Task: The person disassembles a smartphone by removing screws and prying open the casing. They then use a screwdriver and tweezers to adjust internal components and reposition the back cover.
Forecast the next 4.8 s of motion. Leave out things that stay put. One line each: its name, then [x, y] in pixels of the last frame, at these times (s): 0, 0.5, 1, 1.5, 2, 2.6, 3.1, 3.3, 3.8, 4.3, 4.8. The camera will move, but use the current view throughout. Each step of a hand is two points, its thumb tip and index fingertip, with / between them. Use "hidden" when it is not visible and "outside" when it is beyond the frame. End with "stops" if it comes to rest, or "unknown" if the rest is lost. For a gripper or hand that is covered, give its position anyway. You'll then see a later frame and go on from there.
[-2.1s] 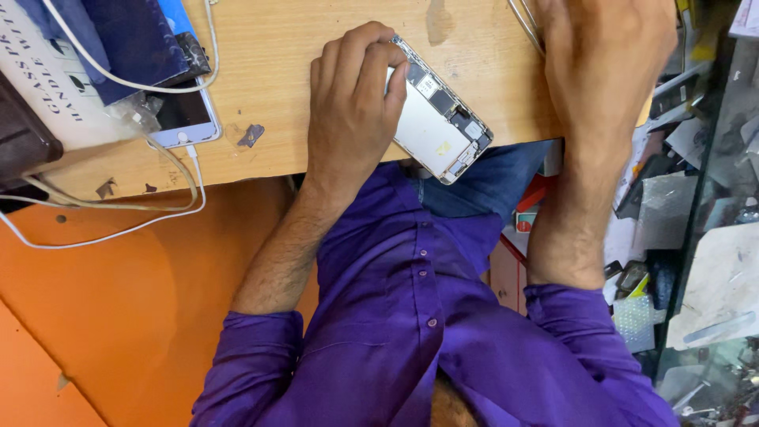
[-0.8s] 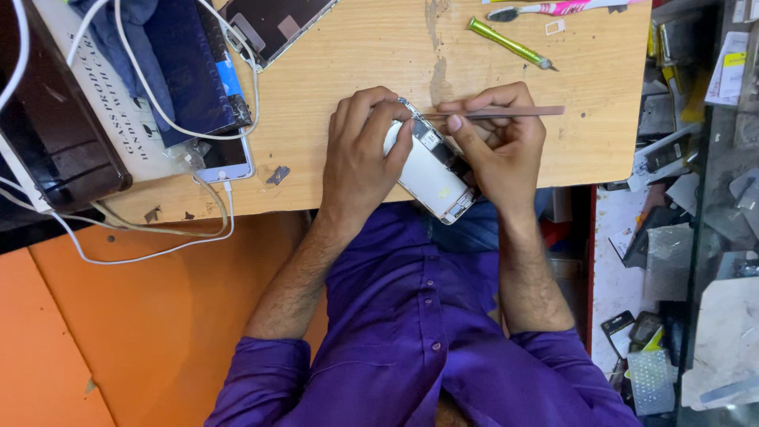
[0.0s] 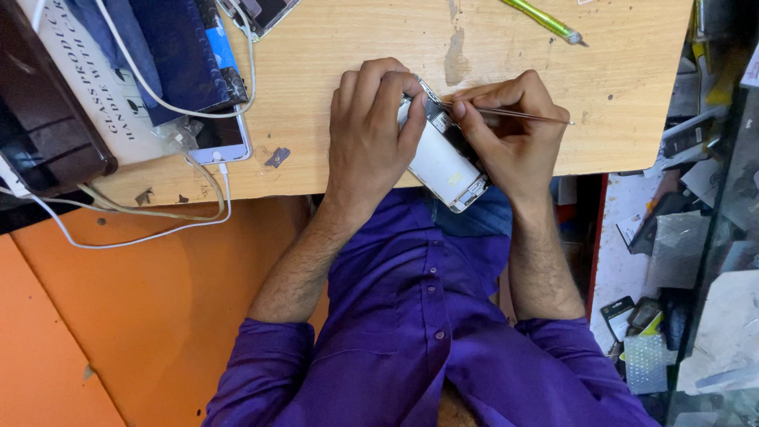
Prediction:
opened silver smartphone housing: [436, 148] [437, 148] [438, 149] [431, 145] [426, 144] [425, 146] [430, 143] [431, 144] [442, 138] [443, 161] [450, 166]
metal tweezers: [506, 113] [501, 119] [500, 123] [488, 142] [484, 140] [483, 143] [536, 67] [497, 79] [517, 58] stops
left hand: [424, 99]/[412, 92] [425, 93]/[412, 88] [427, 93]/[411, 88] [411, 101]/[410, 79] [416, 115]/[413, 84] [414, 118]/[405, 87] [400, 103]/[384, 85] [406, 101]/[388, 84] [433, 88]/[429, 64] [422, 123]/[422, 104] [423, 135]/[423, 111]
right hand: [460, 101]/[486, 107] [458, 103]/[487, 113] [458, 105]/[484, 115] [447, 112]/[468, 123] [445, 111]/[470, 124] [448, 113]/[470, 125] [539, 83]/[549, 58] [508, 83]/[512, 56] [464, 112]/[469, 83] [447, 135]/[447, 109] [450, 145]/[446, 114]

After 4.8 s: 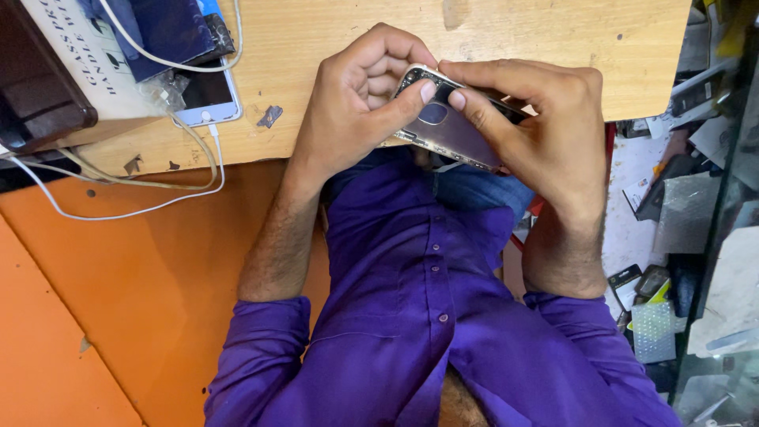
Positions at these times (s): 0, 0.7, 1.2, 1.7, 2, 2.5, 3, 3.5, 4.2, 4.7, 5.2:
left hand: [427, 89]/[427, 62] [426, 93]/[422, 71] [427, 95]/[424, 74] [431, 102]/[429, 80] [434, 104]/[431, 83] [433, 107]/[432, 83] [432, 110]/[432, 82] [431, 100]/[430, 76] [430, 90]/[432, 67] [433, 78]/[434, 57] [433, 77]/[434, 57]
right hand: [457, 97]/[453, 61] [455, 104]/[448, 70] [458, 107]/[452, 70] [470, 111]/[462, 74] [470, 113]/[463, 72] [470, 116]/[462, 75] [474, 119]/[464, 78] [462, 111]/[455, 72] [457, 99]/[454, 62] [462, 87]/[458, 57] [458, 86]/[459, 55]

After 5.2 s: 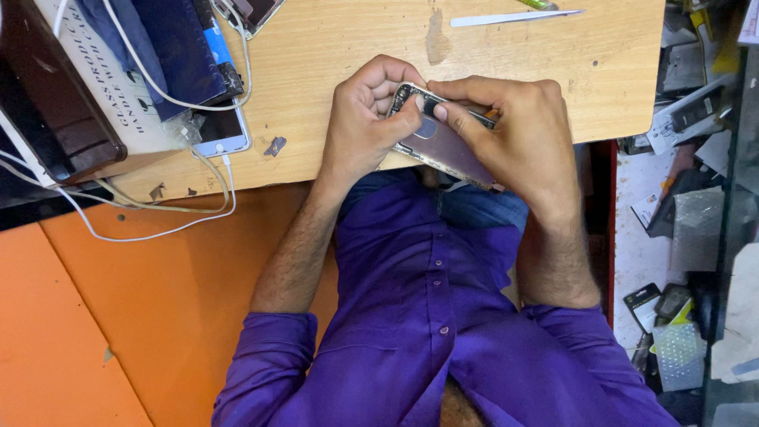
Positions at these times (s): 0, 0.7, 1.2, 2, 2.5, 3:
left hand: [420, 100]/[419, 83] [417, 97]/[416, 80] [416, 97]/[417, 81] [415, 96]/[414, 79] [417, 98]/[416, 77] [406, 117]/[401, 72]
right hand: [438, 108]/[437, 81] [436, 105]/[432, 78] [437, 104]/[437, 78] [433, 104]/[431, 79] [439, 107]/[436, 79] [461, 116]/[499, 54]

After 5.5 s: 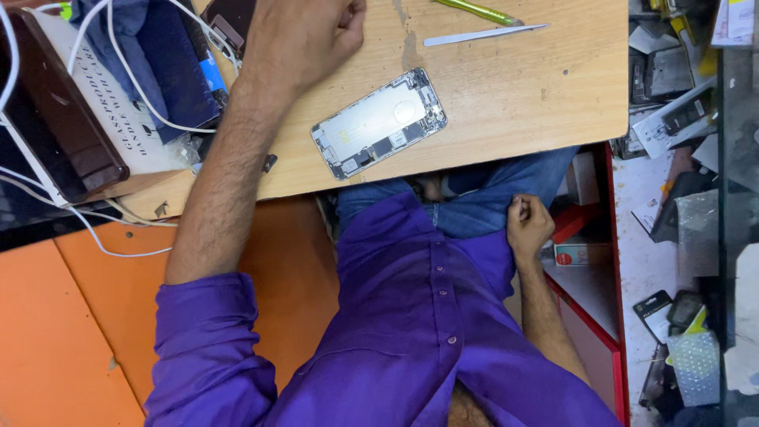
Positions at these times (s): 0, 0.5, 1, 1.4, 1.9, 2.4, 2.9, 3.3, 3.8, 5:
small camera module: hidden hidden hidden [440, 176] [434, 176] [428, 118] stops
right hand: [518, 196]/[518, 196] [517, 197]/[517, 197] [516, 194]/[517, 192] [457, 183]/[455, 165] [445, 185]/[444, 172] [434, 126]/[432, 116] [448, 126]/[436, 115] [445, 136]/[431, 119] [446, 129]/[436, 120] [458, 123]/[442, 122]

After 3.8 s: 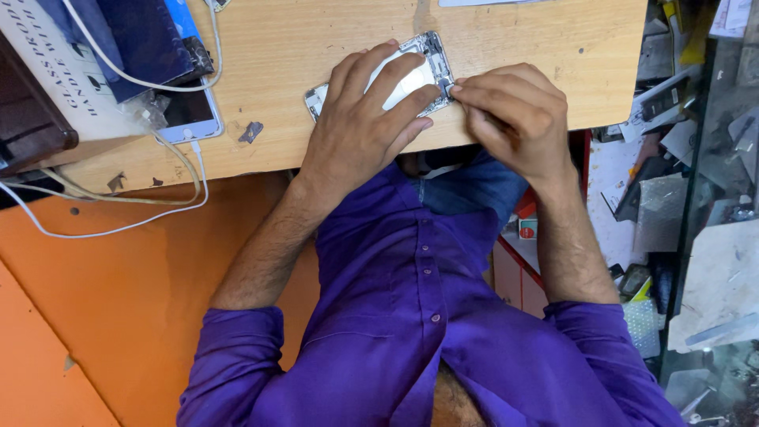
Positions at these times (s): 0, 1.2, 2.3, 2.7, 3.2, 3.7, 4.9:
opened silver smartphone housing: [379, 87] [379, 87] [379, 85] [410, 99] [421, 130] stops
small camera module: [447, 88] [453, 93] [463, 91] hidden hidden hidden hidden
left hand: [430, 127]/[434, 91] [429, 128]/[439, 95] [421, 123]/[428, 87] [445, 117]/[438, 49] [418, 89]/[427, 60] [413, 88]/[414, 73] [415, 90]/[413, 75]
right hand: [464, 105]/[457, 94] [478, 99]/[463, 97] [481, 98]/[465, 92] [461, 107]/[458, 82] [446, 88]/[436, 80] [435, 78]/[433, 82] [432, 76]/[431, 90]

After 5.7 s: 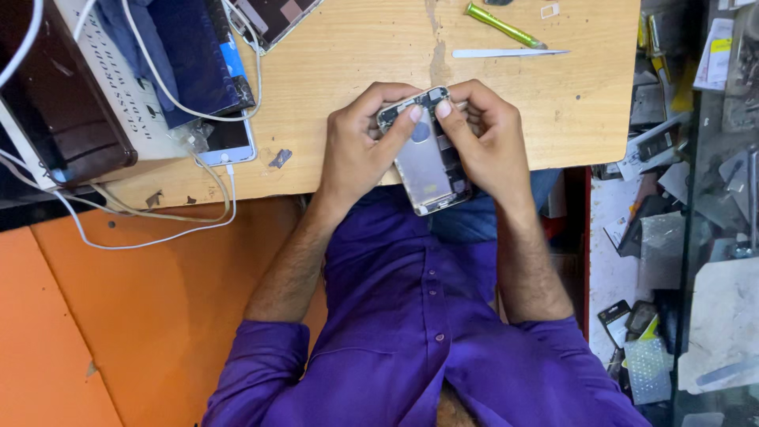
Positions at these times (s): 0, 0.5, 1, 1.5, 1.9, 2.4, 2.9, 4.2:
opened silver smartphone housing: [425, 151] [389, 136] [394, 136] [402, 143] stops
tiny metal cover bracket: hidden hidden hidden [436, 79] [417, 86] [419, 87] [465, 56] [418, 84]
left hand: [416, 109]/[417, 91] [375, 88]/[366, 67] [387, 94]/[375, 68] [396, 112]/[389, 71] [399, 113]/[392, 73] [399, 112]/[390, 72] [397, 112]/[390, 72] [381, 92]/[384, 79]

